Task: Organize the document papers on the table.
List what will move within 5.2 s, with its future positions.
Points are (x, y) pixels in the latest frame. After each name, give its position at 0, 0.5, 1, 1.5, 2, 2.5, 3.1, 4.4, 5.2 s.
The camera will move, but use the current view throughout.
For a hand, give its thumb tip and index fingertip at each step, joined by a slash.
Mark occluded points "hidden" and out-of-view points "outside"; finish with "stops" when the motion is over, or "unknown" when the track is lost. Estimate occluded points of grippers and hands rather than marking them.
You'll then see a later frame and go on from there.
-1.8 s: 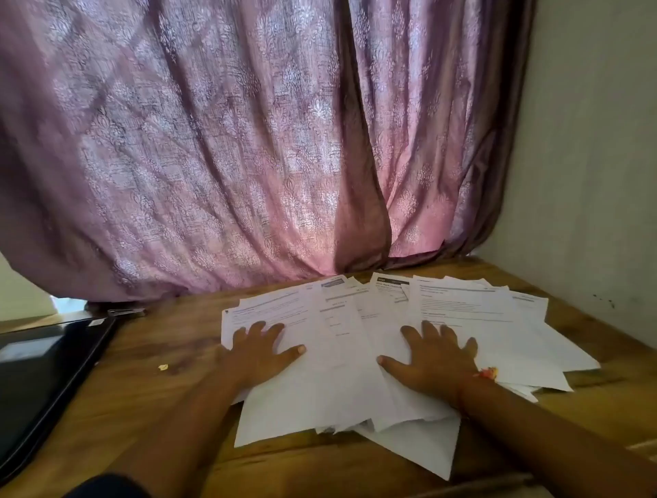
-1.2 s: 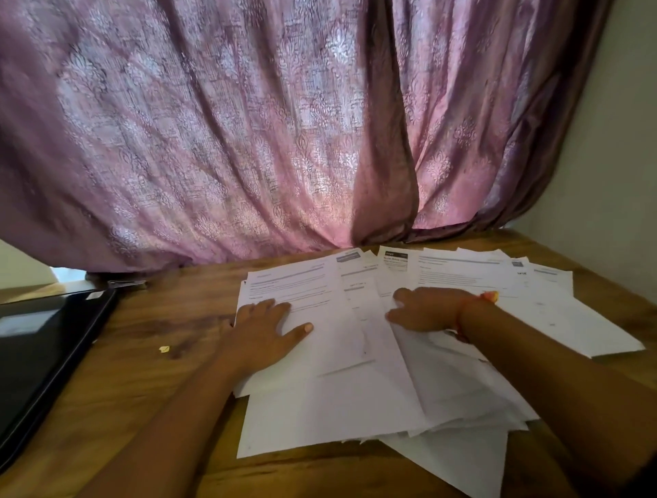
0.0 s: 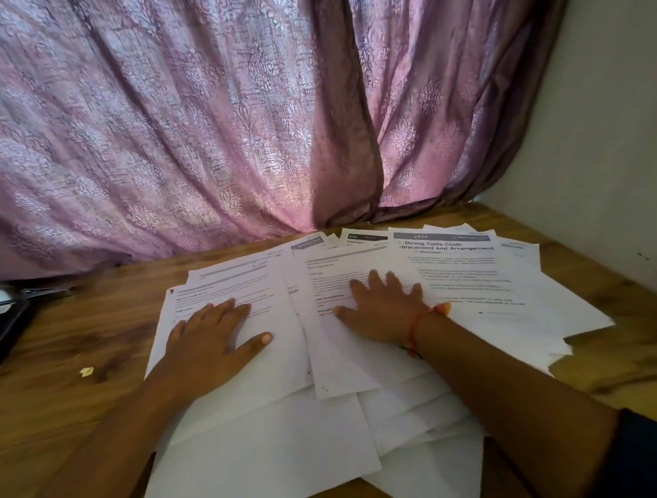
white printed sheet with short text sections: hidden hidden (484, 286) (464, 281) (432, 300) (404, 257) (291, 220) (251, 317) (202, 272)
sheet titled Dining Table Cloth: (462, 293) (440, 283) (392, 259) (375, 258) hidden hidden hidden hidden hidden
white printed sheet with marked bottom corner: (370, 318) (345, 336) (345, 345) (345, 345) (345, 345) (345, 345) (345, 345) (355, 356) (304, 363)
left hand: (263, 334)/(247, 298) (264, 336)/(247, 299) (264, 332)/(249, 296) (269, 332)/(251, 295) (268, 334)/(248, 293) (277, 335)/(255, 292) (193, 269)/(225, 281) (191, 308)/(197, 299) (158, 305)/(166, 294)
right hand: (335, 305)/(352, 277) (344, 294)/(374, 271) (365, 278)/(399, 261) (362, 278)/(402, 264) (410, 264)/(438, 257) (423, 234)/(412, 233) (345, 186)/(332, 172) (331, 308)/(340, 292) (295, 322)/(308, 297)

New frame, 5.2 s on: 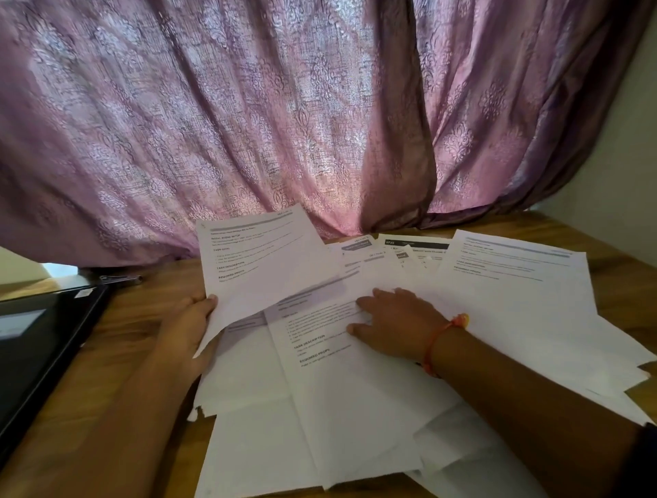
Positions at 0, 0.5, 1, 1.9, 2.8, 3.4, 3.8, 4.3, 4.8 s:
white printed sheet with short text sections: (262, 269) (261, 271) (251, 265) (379, 237) (372, 245) (364, 248) (367, 246) (365, 248) (359, 252)
white printed sheet with dense text: hidden hidden hidden hidden hidden hidden hidden (257, 321) (221, 280)
white printed sheet with marked bottom corner: (354, 365) (343, 363) (315, 359) (355, 365) (374, 377) stops
left hand: (218, 298)/(224, 288) (222, 297)/(227, 288) (217, 299)/(223, 292) (318, 321)/(307, 296) (294, 302)/(282, 296) (284, 288)/(276, 277) (285, 291)/(275, 260) (273, 281)/(269, 276) (189, 248)/(193, 245)
right hand: (346, 323)/(357, 300) (342, 306)/(363, 289) (326, 318)/(352, 308) (399, 262)/(395, 265) (405, 263)/(392, 263) (403, 265)/(391, 265) (405, 263)/(393, 264) (404, 264)/(395, 263) (403, 260)/(397, 269)

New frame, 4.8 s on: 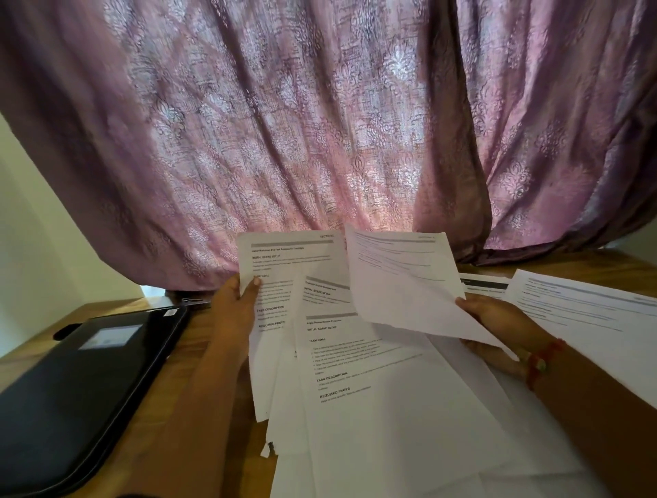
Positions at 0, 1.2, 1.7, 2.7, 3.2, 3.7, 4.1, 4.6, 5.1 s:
white printed sheet with short text sections: (411, 287) (397, 293) (376, 326) (425, 274) (449, 249) (419, 267) (384, 335) (368, 350) (364, 346)
white printed sheet with dense text: (282, 308) (297, 308) (292, 303) hidden hidden hidden hidden hidden hidden
white printed sheet with gray header: hidden hidden hidden hidden hidden hidden hidden (468, 367) (453, 338)
white printed sheet with marked bottom corner: (395, 400) hidden hidden (401, 406) (356, 395) (352, 395) (342, 458) hidden hidden
left hand: (258, 278)/(261, 276) (271, 265)/(283, 264) (291, 271)/(312, 267) (362, 360)/(347, 335) (341, 342)/(339, 323) (375, 343)/(368, 333) (329, 309)/(336, 302) (323, 320)/(328, 311) (320, 320)/(326, 312)
right hand: (456, 298)/(450, 306) (450, 279)/(438, 277) (432, 292)/(421, 294) unknown

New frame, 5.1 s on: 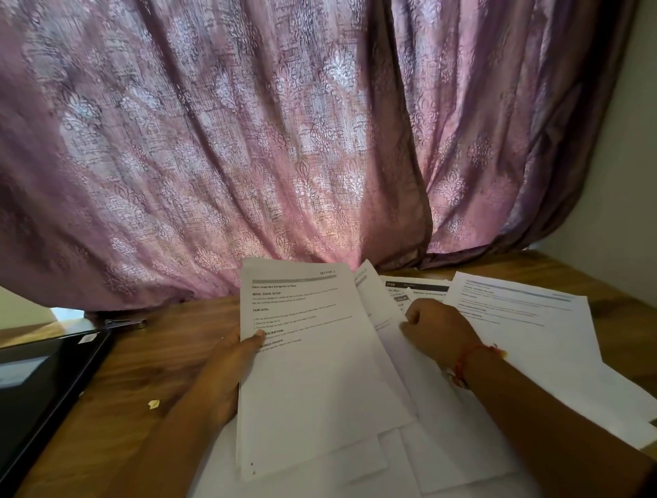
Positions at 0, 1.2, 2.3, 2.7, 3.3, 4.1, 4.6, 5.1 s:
white printed sheet with short text sections: (313, 359) (304, 336) (316, 281) (302, 311) (305, 329) (309, 333) (304, 325) (271, 288)
white printed sheet with gray header: (400, 344) (375, 269) hidden hidden hidden hidden hidden hidden
sheet titled Dining Table Cloth: hidden hidden hidden hidden hidden (395, 340) (401, 265) (404, 228)
left hand: (265, 335)/(272, 326) (252, 309)/(263, 299) (287, 314)/(285, 299) (266, 322)/(272, 310) (271, 332)/(272, 324) (275, 334)/(274, 321) (268, 331)/(269, 321) (238, 310)/(247, 304)
right hand: (402, 319)/(409, 324) (391, 275)/(396, 247) (373, 288)/(372, 273) (370, 301)/(365, 317) (382, 325)/(394, 319) (394, 328)/(403, 315) (451, 249)/(444, 236) (442, 229)/(475, 190)

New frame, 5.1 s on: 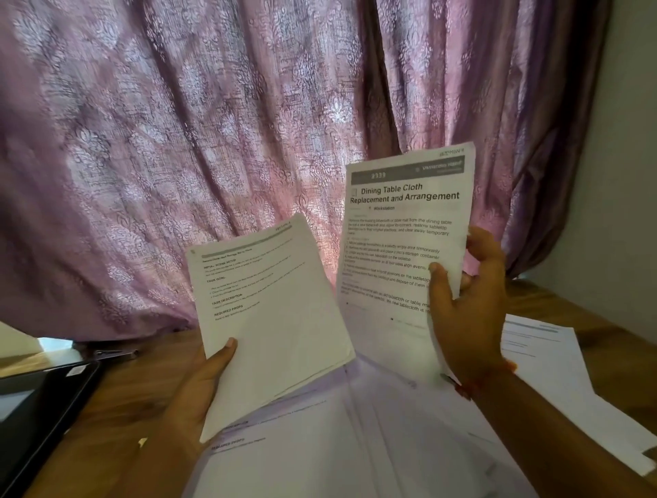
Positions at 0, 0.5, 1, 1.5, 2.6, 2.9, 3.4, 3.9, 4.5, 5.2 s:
white printed sheet with short text sections: (269, 318) (294, 337) (317, 350) (313, 354) (291, 354) (296, 357) (290, 346) (285, 330) (314, 351) (307, 321)
sheet titled Dining Table Cloth: (400, 262) (386, 328) (396, 356) hidden hidden hidden hidden hidden hidden hidden
white printed sheet with gray header: hidden hidden hidden hidden (416, 414) (416, 401) (394, 319) (402, 271) (390, 336) hidden
left hand: (236, 341)/(245, 334) (256, 351)/(268, 346) (270, 356)/(276, 340) (274, 361)/(279, 342) (259, 362)/(264, 356) (260, 364)/(267, 356) (257, 359)/(265, 350) (246, 345)/(256, 334) (273, 350)/(274, 337) (273, 347)/(277, 323)
right hand: (436, 263)/(466, 228) (387, 306)/(400, 286) (389, 294)/(375, 290) (380, 308)/(366, 311) (376, 374)/(386, 353) (381, 358)/(393, 345) (430, 286)/(436, 286) (454, 258)/(456, 264) (390, 301)/(375, 297) (360, 315)/(362, 293)

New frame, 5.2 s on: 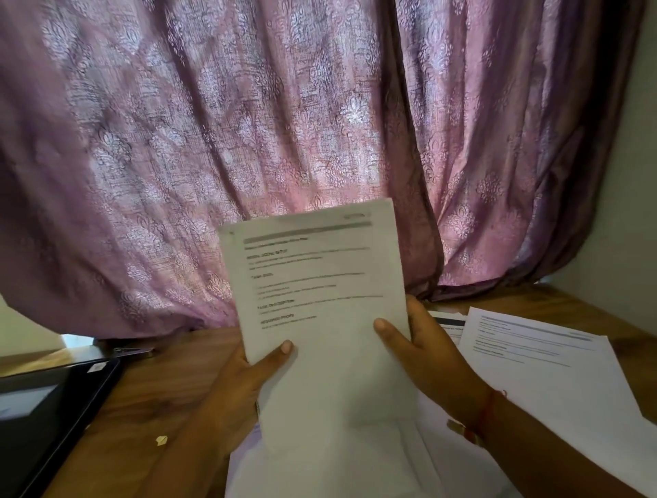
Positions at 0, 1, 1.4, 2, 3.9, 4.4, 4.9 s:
white printed sheet with short text sections: (323, 323) (320, 368) (313, 369) (317, 371) hidden (324, 376) (329, 378)
white printed sheet with thin header: (544, 375) (525, 380) (464, 394) (436, 408) hidden hidden hidden
loose pile of white papers: (431, 457) (431, 457) (431, 457) (473, 462) (472, 471) (469, 469) (469, 458)
left hand: (289, 350)/(293, 325) (293, 372)/(286, 365) (281, 373)/(275, 368) (287, 370)/(279, 353) unknown
right hand: (378, 319)/(380, 297) (394, 365)/(421, 357) (420, 345)/(450, 347) (412, 357)/(432, 364) (414, 356)/(434, 360) (439, 346)/(451, 345) (473, 355)/(490, 347)

